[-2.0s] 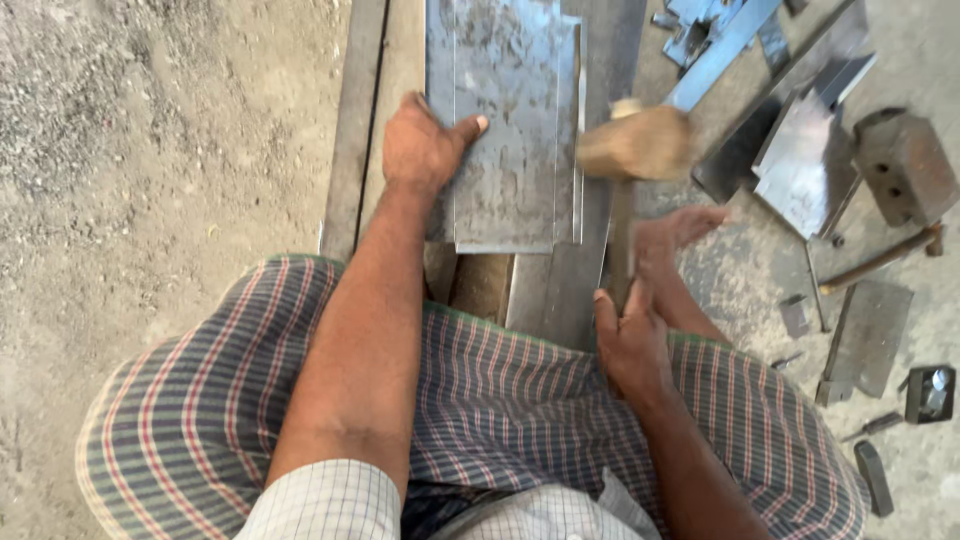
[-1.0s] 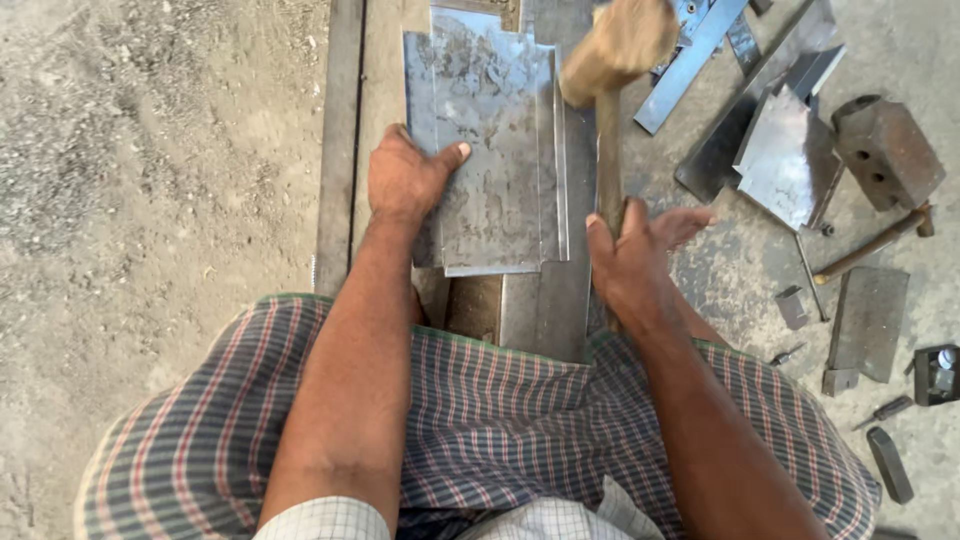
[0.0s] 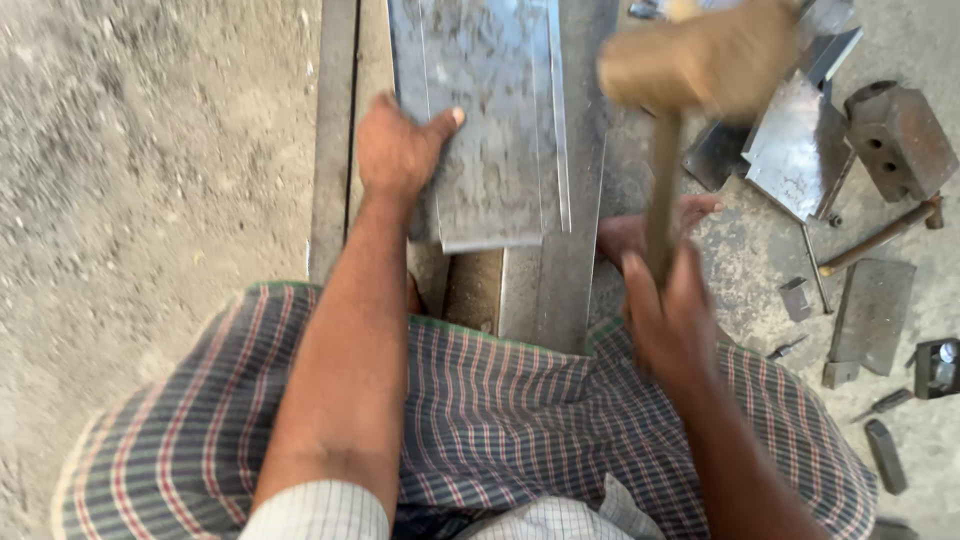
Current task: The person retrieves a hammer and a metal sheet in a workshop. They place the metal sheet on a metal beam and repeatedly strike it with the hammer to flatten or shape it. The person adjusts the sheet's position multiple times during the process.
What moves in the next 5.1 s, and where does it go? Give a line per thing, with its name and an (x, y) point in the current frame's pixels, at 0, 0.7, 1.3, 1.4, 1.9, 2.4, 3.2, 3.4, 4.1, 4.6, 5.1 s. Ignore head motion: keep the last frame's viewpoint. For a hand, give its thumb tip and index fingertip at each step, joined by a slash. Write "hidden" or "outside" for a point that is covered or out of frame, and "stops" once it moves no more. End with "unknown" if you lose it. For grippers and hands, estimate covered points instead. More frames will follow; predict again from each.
wooden mallet: (675, 102) (617, 243) (637, 209) (627, 186) (680, 140) (618, 89) (678, 6) (629, 13) (618, 3) (637, 75) (635, 187)
right hand: (636, 265)/(650, 255) (606, 352)/(629, 342) (597, 314)/(625, 314) (601, 312)/(617, 307) (614, 276)/(635, 259) (601, 229)/(668, 200) (619, 168)/(642, 165) (612, 160)/(628, 167) (596, 125)/(655, 58) (613, 235)/(660, 188) (609, 303)/(651, 259)

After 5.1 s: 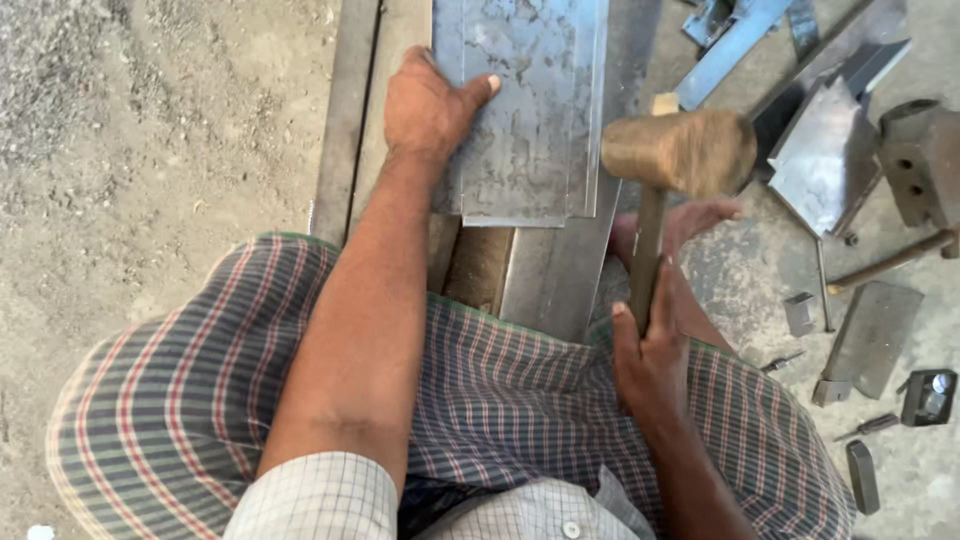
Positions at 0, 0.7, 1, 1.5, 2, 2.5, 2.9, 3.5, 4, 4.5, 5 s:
wooden mallet: (660, 180) (637, 229) (662, 216) (755, 209) (727, 224) (741, 258) (715, 236) (684, 175) (744, 136) (829, 72) (731, 35)
long notched metal sheet: (518, 90) (495, 121) (534, 152) (510, 172) (528, 118) (544, 98) (536, 100) (537, 111) (540, 122) (538, 115) (533, 125)
left hand: (493, 83)/(433, 70) (465, 192)/(447, 203) (547, 168)/(527, 98) (526, 104)/(440, 90) (511, 104)/(468, 91) (524, 85)/(484, 73) (521, 86)/(478, 72) (518, 100)/(475, 90) (521, 103)/(491, 93) (517, 119)/(481, 111) (517, 112)/(488, 101)
right hand: (619, 298)/(668, 257) (627, 339)/(665, 284) (645, 331)/(682, 278) (688, 310)/(713, 283) (686, 322)/(684, 294) (691, 350)/(686, 327) (670, 336)/(665, 310) (645, 271)/(655, 239) (697, 235)/(694, 206) (726, 180)/(740, 157) (682, 152)/(695, 121)

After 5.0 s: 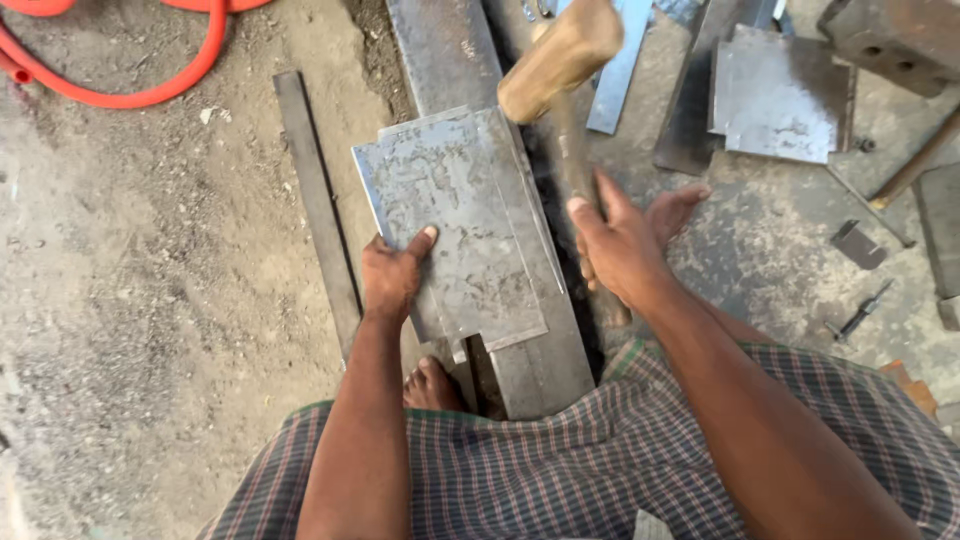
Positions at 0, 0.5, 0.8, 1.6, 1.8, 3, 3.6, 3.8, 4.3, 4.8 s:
wooden mallet: (561, 93) (674, 127) (644, 181) (653, 239) (607, 215) (524, 47) (632, 227) (641, 289) (591, 236) (591, 182)
long notched metal sheet: (458, 228) (451, 215) (448, 207) (443, 214) (447, 230) (429, 218) (418, 213) (412, 215) stops
left hand: (435, 228)/(416, 227) (430, 223)/(413, 229) (425, 222)/(411, 227) (420, 223)/(405, 222) (423, 225)/(405, 220) (400, 223)/(389, 226) (388, 220)/(374, 216) (384, 222)/(373, 220) stops
right hand: (572, 201)/(583, 163) (645, 281)/(677, 229) (635, 324)/(642, 271) (610, 364)/(623, 354) (605, 343)/(620, 329) (541, 198)/(563, 189) (624, 375)/(649, 364) (613, 402)/(644, 373) (605, 366)/(631, 363) (572, 318)/(593, 300)

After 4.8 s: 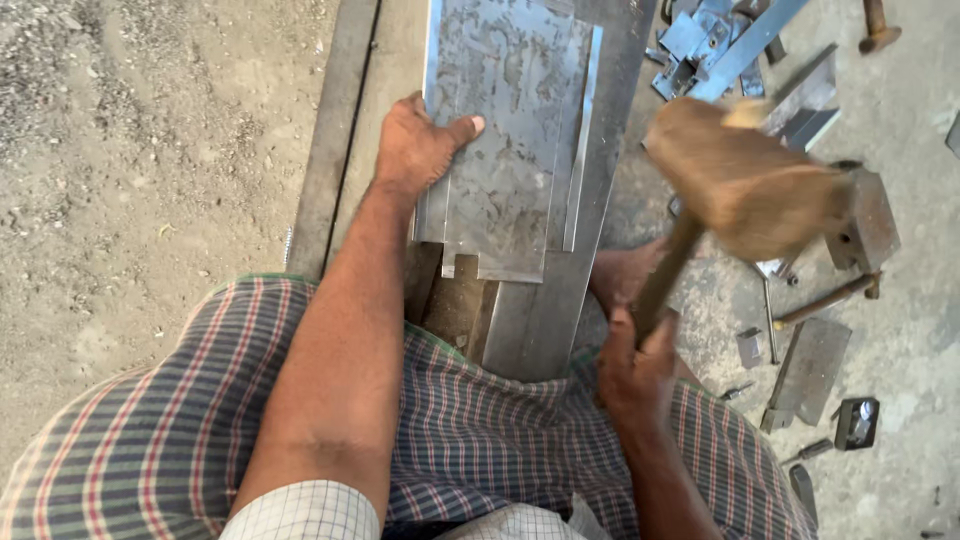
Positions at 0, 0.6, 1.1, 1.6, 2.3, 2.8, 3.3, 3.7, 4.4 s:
wooden mallet: (708, 207) (727, 102) (666, 59) (660, 61) (709, 301) (625, 266) (671, 230) (682, 196) (662, 146)
right hand: (622, 311)/(636, 304) (637, 236)/(645, 238) (628, 184)/(635, 200) (620, 168)/(640, 180) (632, 397)/(639, 395) (594, 361)/(610, 358) (619, 346)/(637, 325) (614, 311)/(624, 303) (611, 251)/(674, 234)

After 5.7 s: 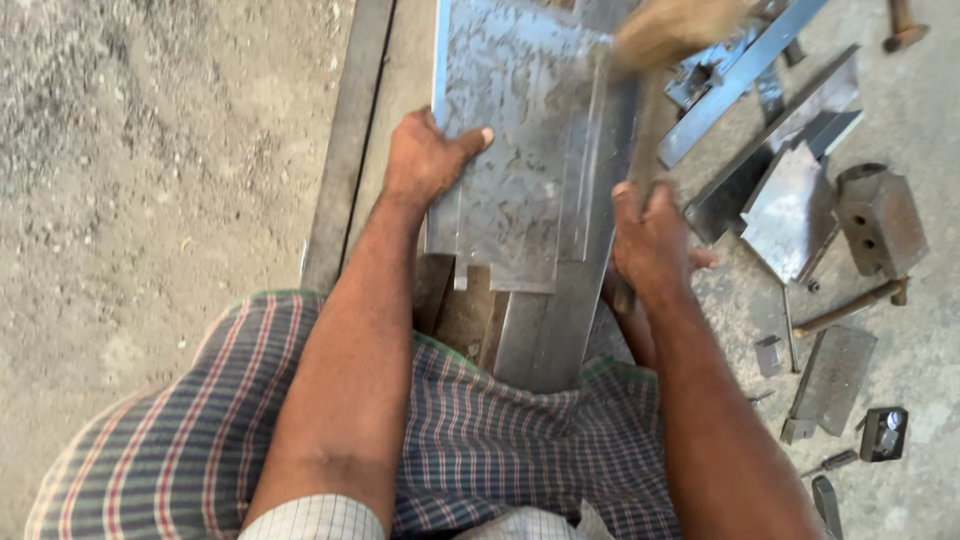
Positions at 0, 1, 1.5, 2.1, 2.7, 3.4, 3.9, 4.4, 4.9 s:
wooden mallet: (657, 66) (782, 299) (737, 295) (685, 292) (600, 271) (579, 267) (565, 265) stops
long notched metal sheet: (516, 147) (510, 163) (506, 171) (509, 166) (567, 165) (589, 275) (774, 277) (760, 314) (775, 368)
left hand: (486, 138)/(459, 129) (552, 126)/(578, 92) (432, 171)/(427, 121) (456, 142)/(451, 135) (509, 145)/(508, 141) (568, 208)/(557, 202) (617, 263)/(611, 208) stops
right hand: (645, 173)/(651, 188) (698, 402)/(677, 403) (680, 383)/(665, 386) (647, 378)/(637, 381) (571, 332)/(594, 299) (687, 324)/(665, 303) (781, 306)/(783, 304) (764, 338)/(764, 335) (786, 336)/(791, 342)

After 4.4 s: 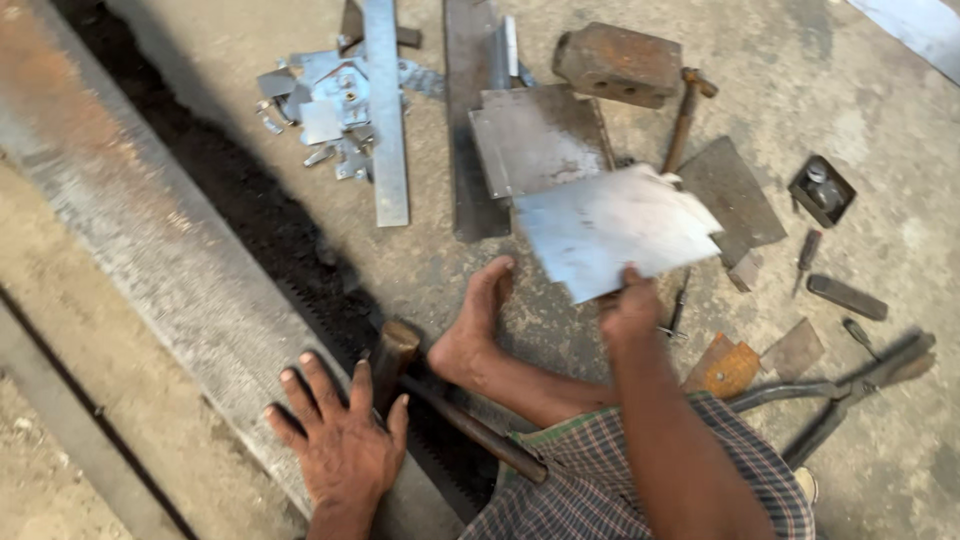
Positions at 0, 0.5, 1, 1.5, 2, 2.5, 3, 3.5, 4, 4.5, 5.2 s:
wooden mallet: (417, 384) (417, 384) (417, 384) (418, 372) (419, 362) (448, 300) (455, 381) (450, 387) (484, 313) (355, 331) (411, 347)
long notched metal sheet: (618, 229) (676, 259) stops
squarish notched metal sheet: (540, 139) (540, 139) (549, 135) (418, 304) (190, 452) (207, 466) (216, 465) (205, 487) (211, 478) (213, 493) (204, 489)
left hand: (401, 400)/(357, 362) (398, 401)/(355, 361) (400, 399)/(357, 360) (357, 405)/(304, 380) outside/(86, 516) (144, 508)/(110, 509) (154, 509)/(114, 534) (140, 525)/(98, 538) (146, 525)/(107, 537) (155, 529)/(121, 539) (141, 532)/outside
right hand: (628, 264)/(630, 255) (643, 243)/(656, 238) (550, 185)/(545, 191) (466, 378)/(456, 366) (465, 428)/(460, 396) (474, 422)/(490, 368) (475, 539)/(479, 459) (493, 510)/(483, 467) (474, 492)/(475, 432) (410, 460)/(410, 420) (462, 488)/(459, 433)

